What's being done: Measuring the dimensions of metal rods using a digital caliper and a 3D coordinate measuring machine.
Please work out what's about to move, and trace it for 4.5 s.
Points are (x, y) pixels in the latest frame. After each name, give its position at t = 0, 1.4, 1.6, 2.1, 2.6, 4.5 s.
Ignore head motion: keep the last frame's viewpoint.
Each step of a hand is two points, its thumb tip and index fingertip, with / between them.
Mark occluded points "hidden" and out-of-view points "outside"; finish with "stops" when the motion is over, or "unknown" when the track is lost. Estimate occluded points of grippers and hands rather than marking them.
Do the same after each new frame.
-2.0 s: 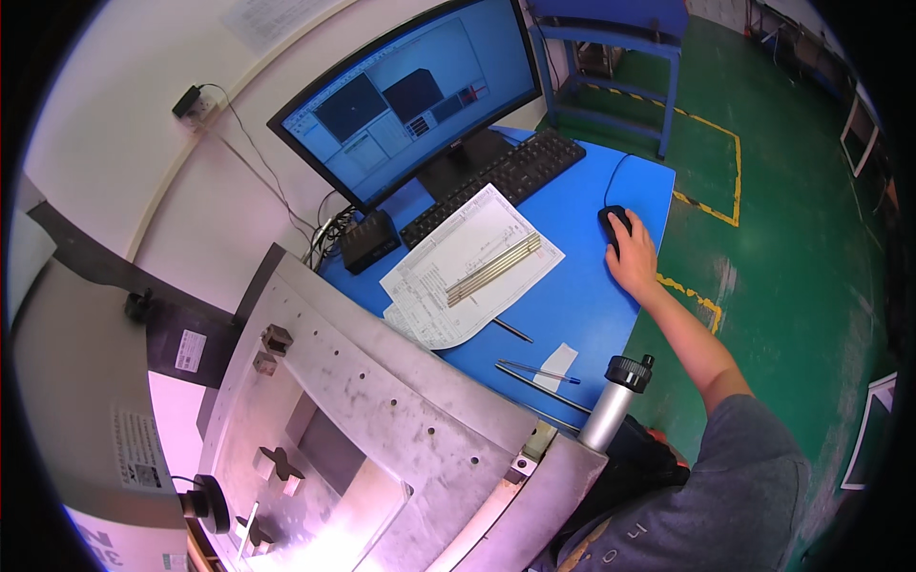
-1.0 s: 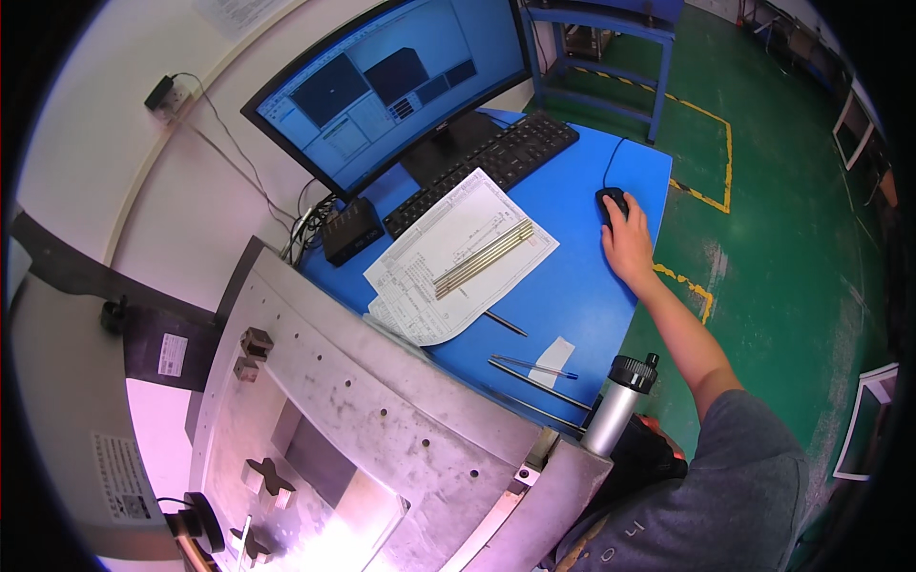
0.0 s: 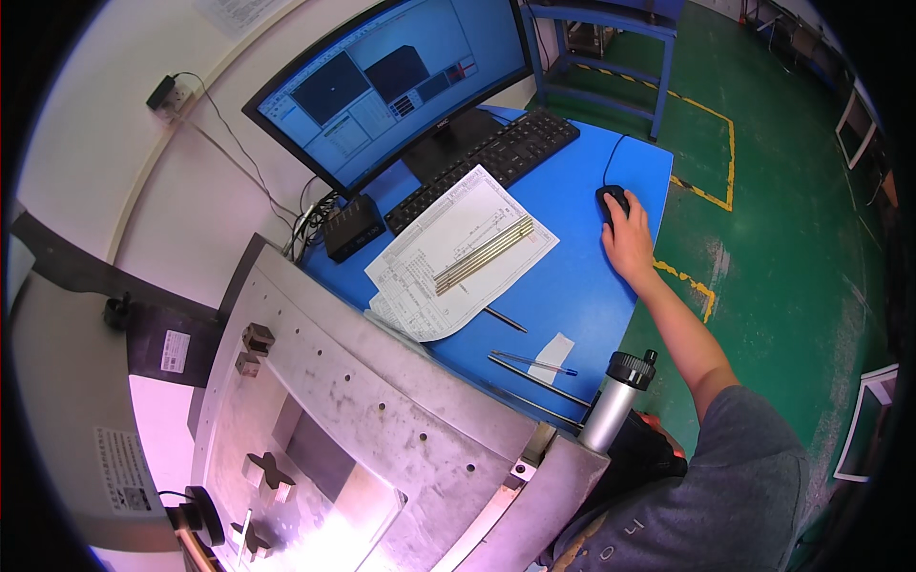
black knurled crank knob: (630, 369) (624, 347) (671, 308) (653, 282) (653, 291) (561, 484)

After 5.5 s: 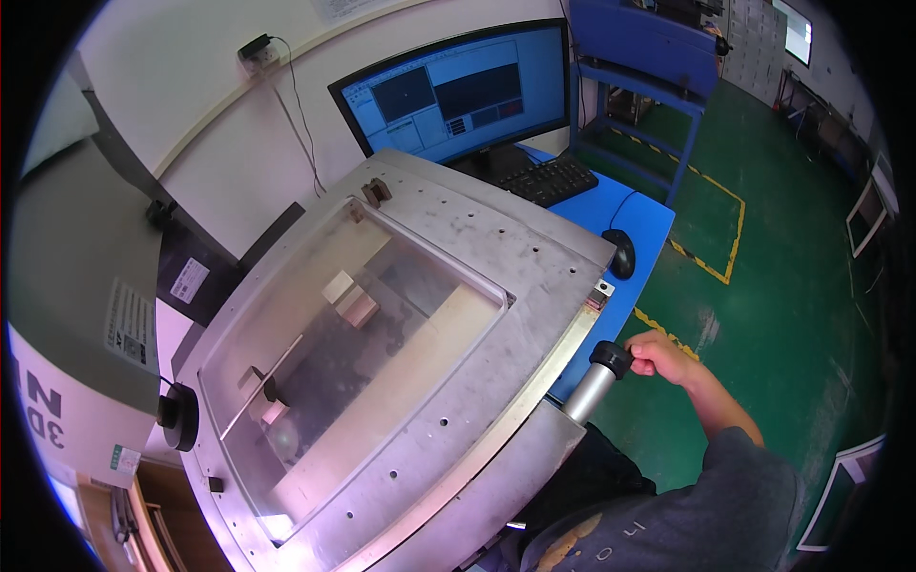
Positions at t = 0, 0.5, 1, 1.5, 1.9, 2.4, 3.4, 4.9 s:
right hand: (626, 348)/(632, 366) (612, 353)/(611, 368) (609, 350)/(605, 363) (622, 357)/(620, 372) (622, 359)/(617, 373) (621, 361)/(621, 378) (619, 383)/(585, 360) (622, 384)/(590, 359)

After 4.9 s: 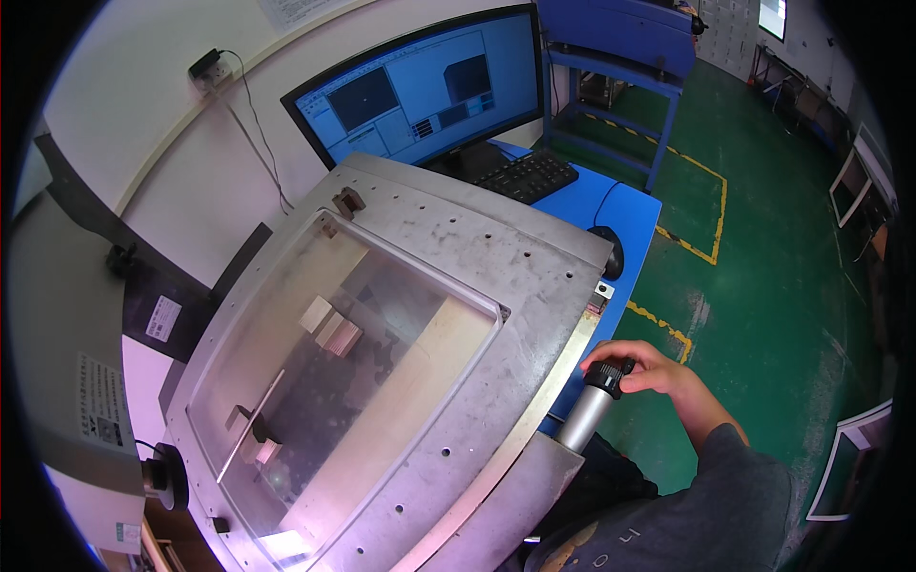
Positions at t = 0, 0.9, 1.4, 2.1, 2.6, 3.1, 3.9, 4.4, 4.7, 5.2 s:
measuring machine stage with glass plate: (329, 375) (321, 356) stops
thin steel rod: (249, 426) (252, 412) (257, 352) (569, 260) stops
thin steel rod: hidden hidden hidden (541, 410) (541, 410) (501, 398) (581, 359) (630, 330) (632, 324) (638, 324)
right hand: (622, 387)/(586, 363) (297, 356)/(288, 345) (325, 306)/(333, 301) (578, 300)/(585, 300) (551, 309)/(555, 305) (505, 430)/(506, 425) (507, 414)/(514, 415) (635, 350)/(617, 352) stops

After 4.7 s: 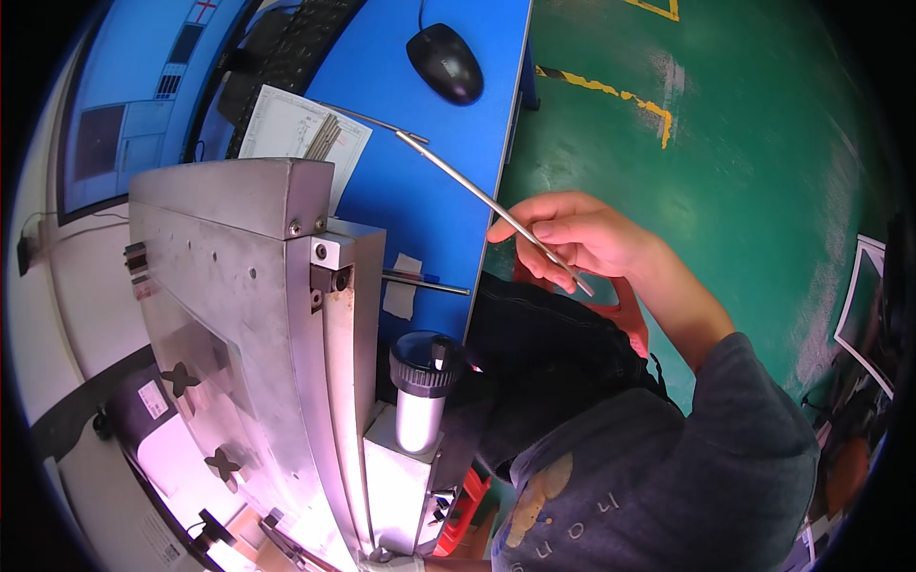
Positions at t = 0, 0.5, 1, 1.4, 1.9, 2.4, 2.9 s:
thin steel rod: (497, 209) (507, 208) (509, 212) (504, 216) (500, 216) (405, 353) (314, 518)
left hand: (364, 557)/(355, 562) (363, 550)/(354, 555) (361, 552)/(354, 554) (363, 552)/(357, 551) (357, 560)/(352, 556) (370, 562)/(368, 549) (379, 563)/(390, 550)
right hand: (538, 230)/(497, 234) (536, 226)/(495, 233) (540, 236)/(506, 242) (541, 260)/(511, 252) (538, 247)/(505, 254) (535, 362)/(485, 389) (425, 529)/(405, 524)

